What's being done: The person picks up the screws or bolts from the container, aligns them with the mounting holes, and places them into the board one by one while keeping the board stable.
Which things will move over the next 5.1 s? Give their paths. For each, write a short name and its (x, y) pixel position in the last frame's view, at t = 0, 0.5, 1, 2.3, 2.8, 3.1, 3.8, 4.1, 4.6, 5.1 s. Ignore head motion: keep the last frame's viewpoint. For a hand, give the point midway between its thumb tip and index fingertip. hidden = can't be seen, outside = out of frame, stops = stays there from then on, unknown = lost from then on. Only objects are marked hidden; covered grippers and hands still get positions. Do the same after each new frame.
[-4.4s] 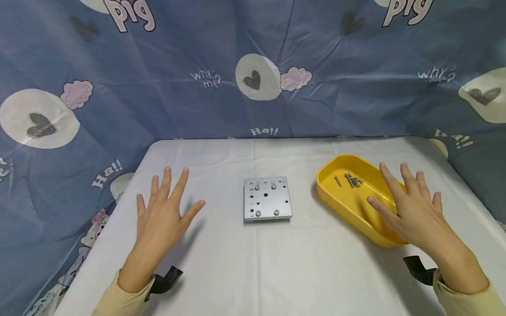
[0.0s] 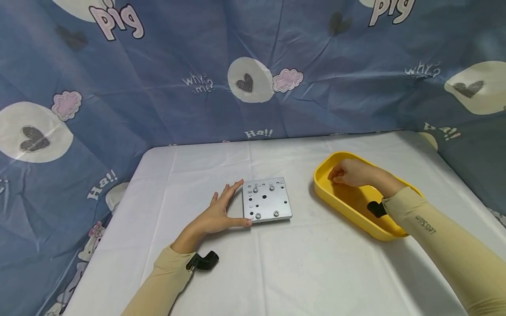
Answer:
thin silver screw: (332, 181) (334, 181) (337, 185) (343, 188) (346, 190) (348, 190) (349, 181) (348, 176) (339, 169) (323, 163)
right hand: (327, 180) (329, 182) (332, 185) (344, 193) (347, 195) (349, 194) (350, 182) (349, 177) (340, 167) (323, 162)

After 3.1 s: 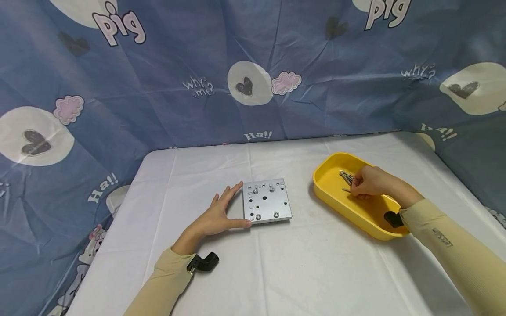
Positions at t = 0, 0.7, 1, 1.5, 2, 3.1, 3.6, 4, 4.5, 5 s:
thin silver screw: (347, 190) (348, 181) (347, 176) (337, 170) (322, 164) (291, 170) (281, 177) (279, 179) stops
right hand: (348, 194) (349, 183) (347, 177) (338, 168) (322, 162) (290, 165) (279, 172) (276, 175) (273, 176) (271, 177)

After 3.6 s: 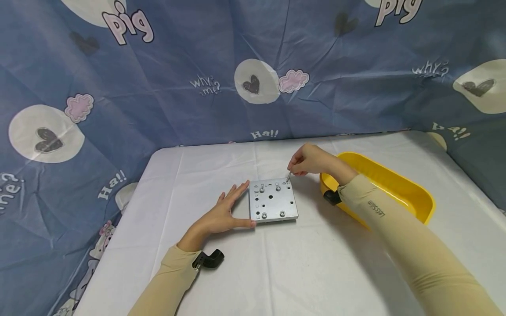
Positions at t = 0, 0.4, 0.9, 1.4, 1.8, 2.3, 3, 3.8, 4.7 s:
right hand: (286, 171) (282, 174) (280, 175) (277, 176) (276, 176) (276, 177) (277, 177) (279, 176) (286, 168)

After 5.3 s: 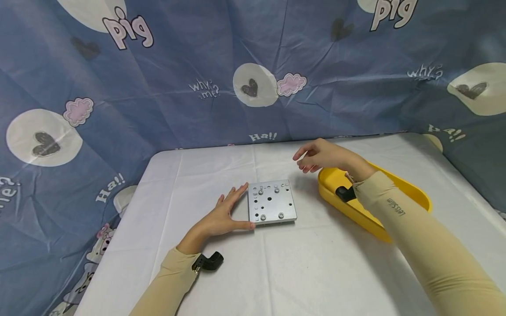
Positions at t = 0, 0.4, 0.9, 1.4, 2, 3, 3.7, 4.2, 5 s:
right hand: (292, 163) (298, 159) (308, 158) (321, 158) (336, 166) (349, 178) (350, 182) (350, 184) (352, 190)

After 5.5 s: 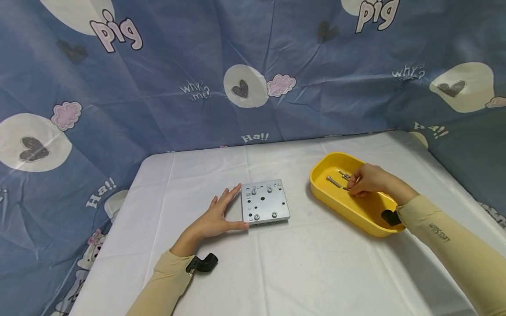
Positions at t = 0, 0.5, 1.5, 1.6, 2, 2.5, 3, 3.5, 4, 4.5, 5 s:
short silver screw: (346, 189) (346, 189) (346, 191) (346, 191) (347, 191) (346, 190) (346, 191) (343, 188) (335, 178) (324, 174) (311, 171)
right hand: (344, 193) (345, 194) (345, 195) (345, 195) (345, 195) (345, 195) (345, 195) (343, 189) (334, 178) (320, 172) (307, 169)

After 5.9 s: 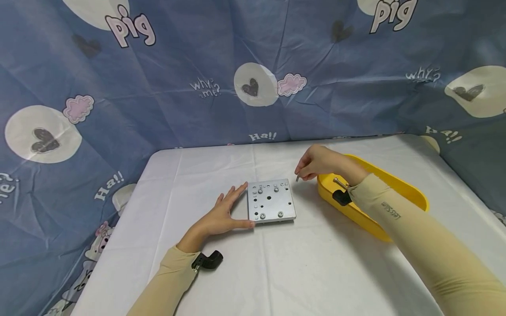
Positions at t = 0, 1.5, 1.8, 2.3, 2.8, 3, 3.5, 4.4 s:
short silver screw: (297, 178) (286, 186) stops
right hand: (292, 176) (282, 184) (282, 184) (281, 184) (280, 183) (281, 184) (281, 184) (288, 180)

